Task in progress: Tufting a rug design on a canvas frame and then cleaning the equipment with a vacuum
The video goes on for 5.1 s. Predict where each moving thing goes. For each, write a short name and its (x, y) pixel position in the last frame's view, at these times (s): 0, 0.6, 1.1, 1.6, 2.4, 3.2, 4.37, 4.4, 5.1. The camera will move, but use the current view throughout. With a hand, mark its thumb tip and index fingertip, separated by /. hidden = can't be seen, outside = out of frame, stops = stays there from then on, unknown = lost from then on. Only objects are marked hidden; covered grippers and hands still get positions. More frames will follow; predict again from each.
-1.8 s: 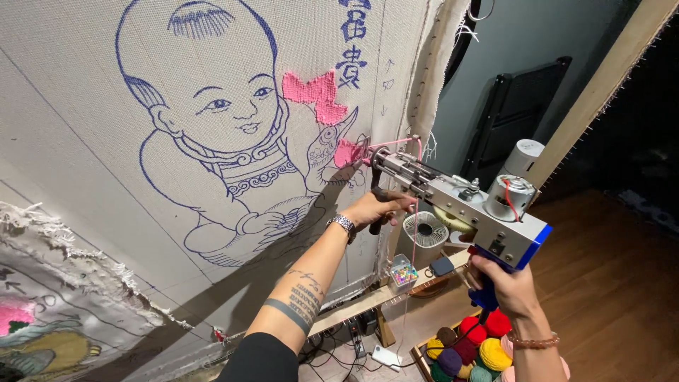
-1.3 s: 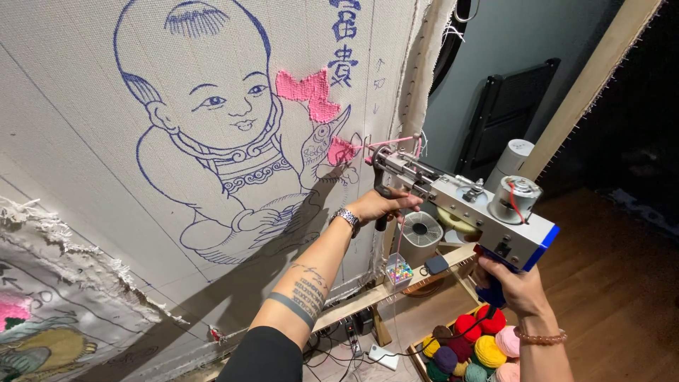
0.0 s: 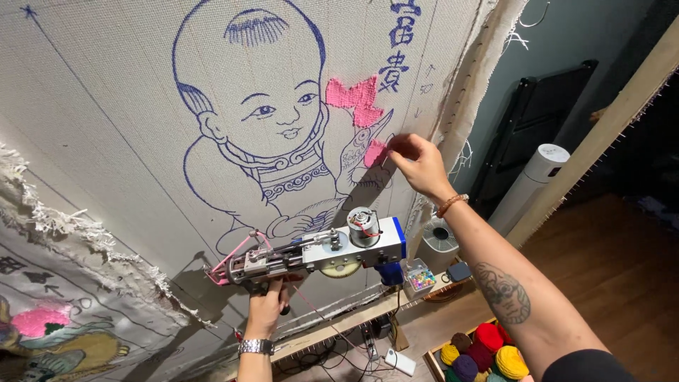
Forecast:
tufting gun with blue handle: (327, 253) (337, 266) (343, 259) (405, 258) (432, 276) (408, 267) (390, 203) (389, 202) (389, 196)
left hand: (279, 278)/(287, 275) (287, 287)/(293, 291) (289, 278)/(300, 284) (347, 266)/(350, 276) (373, 267)/(376, 275) (350, 265)/(356, 271) (330, 242)/(341, 246) (329, 242)/(340, 246) (333, 239)/(340, 241)
right hand: (391, 155)/(390, 146) (402, 156)/(401, 159) (413, 163)/(408, 181) (385, 224)/(367, 222) (390, 234)/(387, 232) (476, 173)/(473, 157) (436, 213)/(425, 219) (435, 211)/(424, 217) (447, 198)/(420, 207)

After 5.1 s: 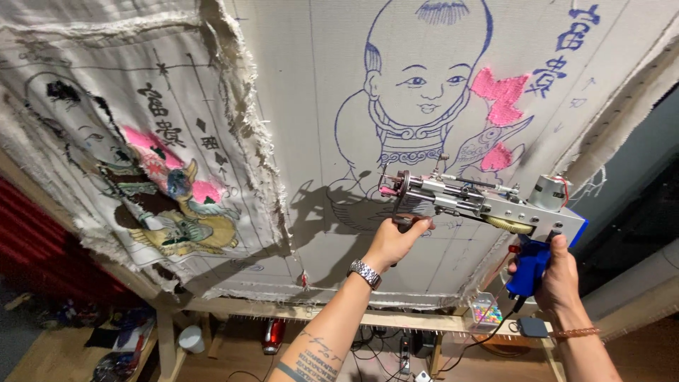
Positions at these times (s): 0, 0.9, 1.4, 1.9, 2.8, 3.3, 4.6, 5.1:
tufting gun with blue handle: (499, 209) outside outside outside (647, 214) (661, 219) outside outside
left hand: (427, 224)/(432, 229) outside/(676, 226) outside outside outside outside outside outside
right hand: (565, 237)/(526, 236) outside/(678, 296) outside outside/(666, 280) outside/(669, 327) outside/(670, 350) outside outside

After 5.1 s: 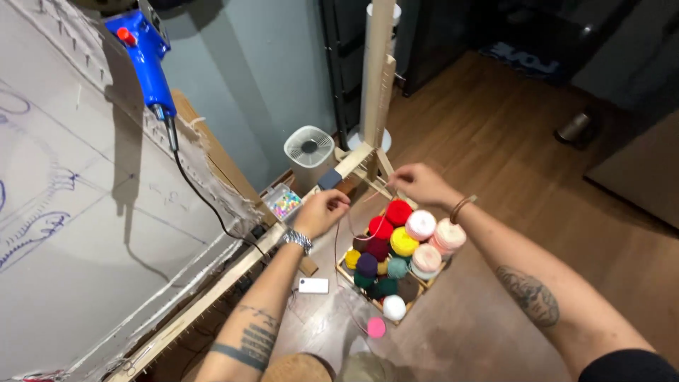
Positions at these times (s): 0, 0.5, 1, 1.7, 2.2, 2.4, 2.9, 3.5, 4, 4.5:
bright pink yarn ball: (376, 327) (376, 327) (376, 327) (363, 322) (355, 297) (359, 299) (380, 311) (364, 308) stops
left hand: (344, 210)/(349, 203) (344, 195)/(333, 181) (364, 308)/(356, 302) (348, 326)/(342, 325) (351, 297)/(335, 294) (356, 296)/(334, 287) (365, 305)/(355, 294) (350, 299)/(343, 300) (354, 300)/(348, 296) (364, 304)/(345, 295)
right hand: (394, 185)/(390, 181) (345, 172)/(356, 187) (328, 236)/(330, 242) (369, 329)/(356, 313) (350, 288)/(341, 284) (357, 292)/(353, 289) (370, 294)/(369, 299) (382, 318)/(376, 321) (392, 317)/(394, 313) (386, 313)/(377, 318)

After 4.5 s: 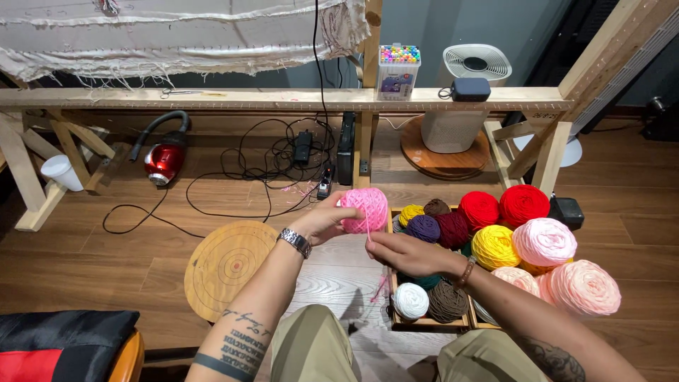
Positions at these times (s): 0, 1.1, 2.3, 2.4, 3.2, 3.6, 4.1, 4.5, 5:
bright pink yarn ball: (363, 210) (382, 217) (404, 205) (401, 208) (401, 213) (406, 215) (409, 219) (410, 221) (405, 215)
left hand: (363, 215)/(355, 194) (371, 195)/(376, 203) (381, 188)/(404, 205) (381, 193)/(401, 202) (389, 184)/(408, 206) (397, 187)/(412, 207) (406, 193)/(415, 212) (410, 195)/(416, 214) (414, 195)/(402, 208)
right hand: (376, 248)/(361, 246) (395, 257)/(397, 265) (420, 218)/(418, 236) (425, 217)/(420, 236) (428, 219)/(424, 213) (429, 220)/(426, 214) (439, 221)/(436, 223) (429, 237)/(430, 233) (441, 225)/(442, 221)

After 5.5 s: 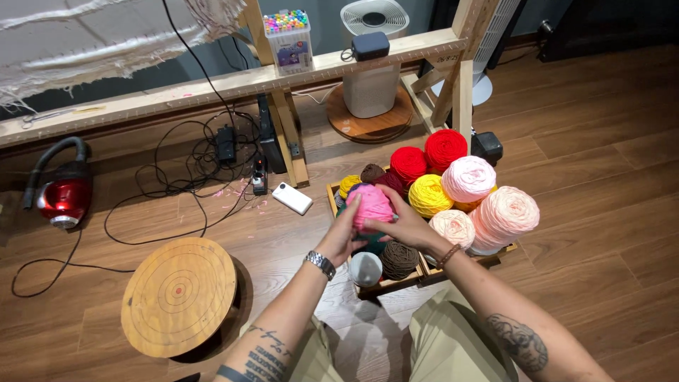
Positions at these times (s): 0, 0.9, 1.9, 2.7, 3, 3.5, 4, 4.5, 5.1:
bright pink yarn ball: (370, 208) (403, 250) stops
pale pink yarn ball: (468, 179) (466, 177) (354, 200) (323, 202) (291, 253) (300, 254) (306, 223) stops
left hand: (362, 185)/(358, 203) (354, 225)/(345, 231) (351, 202)/(320, 187) (269, 234)/(268, 228) (221, 241)/(218, 230) (255, 258)/(256, 241) (164, 118)/(152, 97) unknown
right hand: (365, 223)/(377, 186) (437, 191)/(452, 173) (360, 240)/(357, 201) (339, 187)/(344, 192) (305, 242)/(321, 249) (319, 261)/(336, 262) (357, 209)/(357, 214) outside unknown

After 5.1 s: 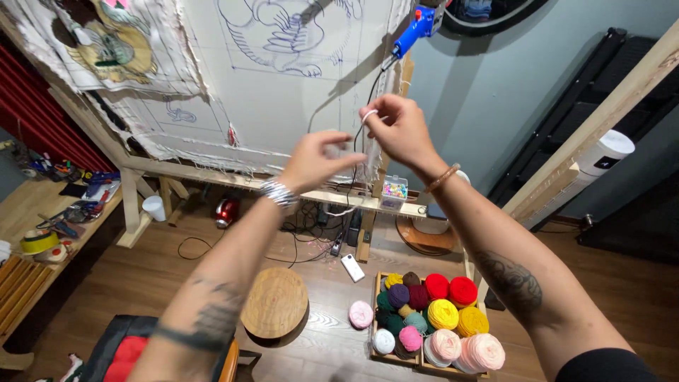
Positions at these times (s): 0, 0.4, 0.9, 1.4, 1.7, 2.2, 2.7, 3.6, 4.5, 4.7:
tufting gun with blue handle: (424, 16) (424, 16) (424, 16) (424, 16) outside outside outside (253, 49) (156, 69) (138, 67)
left hand: (362, 155)/(352, 137) (281, 36)/(291, 43) (260, 6)/(255, 14) outside outside outside outside (256, 46)/(250, 60) (149, 81)/(150, 92) (126, 84)/(130, 92)
right hand: (364, 112)/(366, 115) (379, 106)/(386, 116) (377, 87)/(385, 99) (422, 48)/(434, 73) (417, 43)/(420, 49) (425, 26)/(428, 28) (417, 34)/(419, 41) (279, 112)/(293, 104) (267, 98)/(270, 99) (255, 84)/(259, 92)

